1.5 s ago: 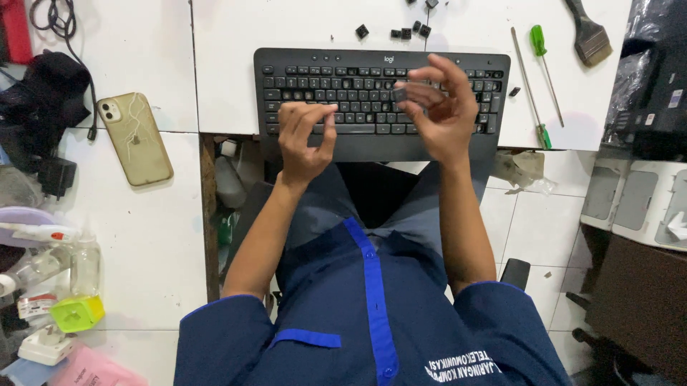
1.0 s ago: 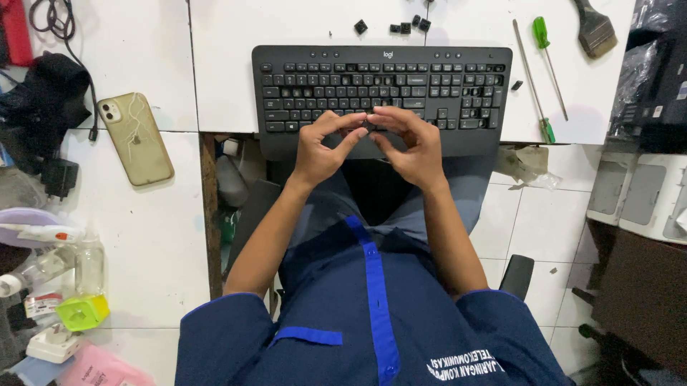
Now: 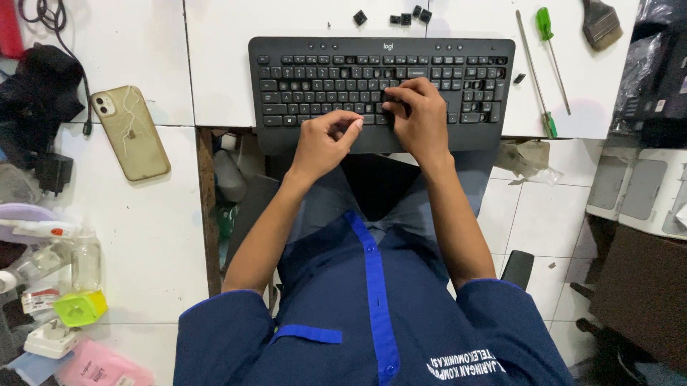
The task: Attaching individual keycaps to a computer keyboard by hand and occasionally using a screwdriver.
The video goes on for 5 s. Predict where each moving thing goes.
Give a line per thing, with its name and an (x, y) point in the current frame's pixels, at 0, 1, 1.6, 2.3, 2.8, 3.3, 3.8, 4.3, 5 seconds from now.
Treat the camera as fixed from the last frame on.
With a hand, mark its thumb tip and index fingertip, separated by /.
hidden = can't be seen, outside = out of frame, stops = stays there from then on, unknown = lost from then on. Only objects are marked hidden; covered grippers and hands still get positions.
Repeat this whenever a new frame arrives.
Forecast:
small black keycap: (360, 17) (360, 17) (360, 17) (360, 17) (360, 18) (387, 68) (379, 113) (367, 136) (366, 141)
left hand: (359, 125)/(362, 119) (361, 124)/(364, 122) (360, 124)/(363, 122) (352, 121)/(355, 118) (341, 116)/(343, 111) (339, 116)/(341, 110) (354, 132)/(349, 113) (367, 139)/(370, 129) (368, 143)/(366, 137)
right hand: (388, 100)/(387, 90) (393, 100)/(387, 104) (381, 112)/(384, 95) (378, 108)/(388, 92) (354, 19)/(359, 7) (397, 70)/(384, 52) (392, 115)/(377, 100) (374, 137)/(370, 128) (371, 148)/(366, 132)

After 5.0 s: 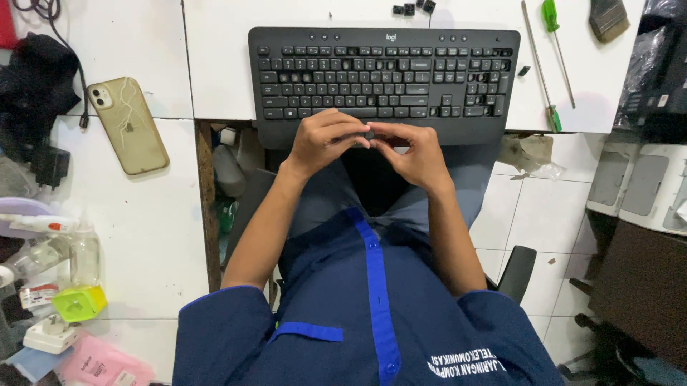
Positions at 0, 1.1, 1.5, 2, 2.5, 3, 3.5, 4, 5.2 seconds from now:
small black keycap: (409, 10) (409, 10) (409, 10) (409, 10) (410, 9) (383, 90) (369, 121) (368, 129) (371, 128)
left hand: (371, 136)/(369, 131) (373, 127)/(370, 104) (370, 127)/(369, 106) (373, 127)/(373, 110) (373, 127)/(373, 109) (365, 123)/(359, 98) (370, 129)/(368, 109) (373, 132)/(369, 115) (370, 129)/(373, 117)
right hand: (374, 141)/(369, 125) (379, 119)/(373, 98) (377, 129)/(375, 100) (429, 18)/(427, 10) (411, 15)/(402, 3) (384, 91)/(384, 74) (372, 123)/(375, 109) (373, 123)/(375, 115) (371, 133)/(375, 117)

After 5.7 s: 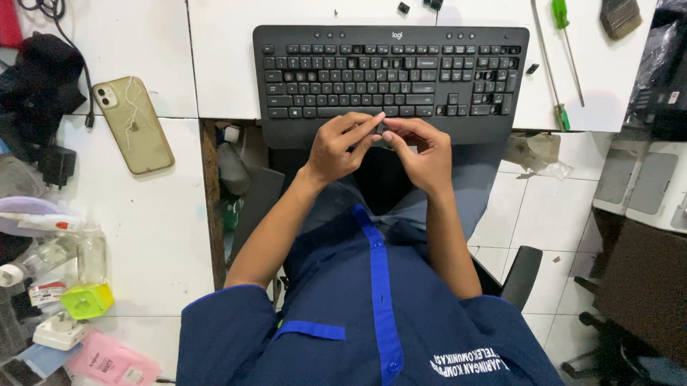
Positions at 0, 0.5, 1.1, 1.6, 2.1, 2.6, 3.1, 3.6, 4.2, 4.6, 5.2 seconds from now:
small black keycap: (381, 128) (379, 127) (460, 7) stops
right hand: (382, 132)/(385, 121) (380, 131)/(383, 116) (463, 1)/outside (422, 59)/(413, 49) (425, 68)/(403, 55) (429, 63)/(406, 61) (419, 71)/(405, 61) (415, 73)/(417, 69) (407, 77)/(415, 67) (415, 75)/(415, 65) (524, 87)/(526, 75)

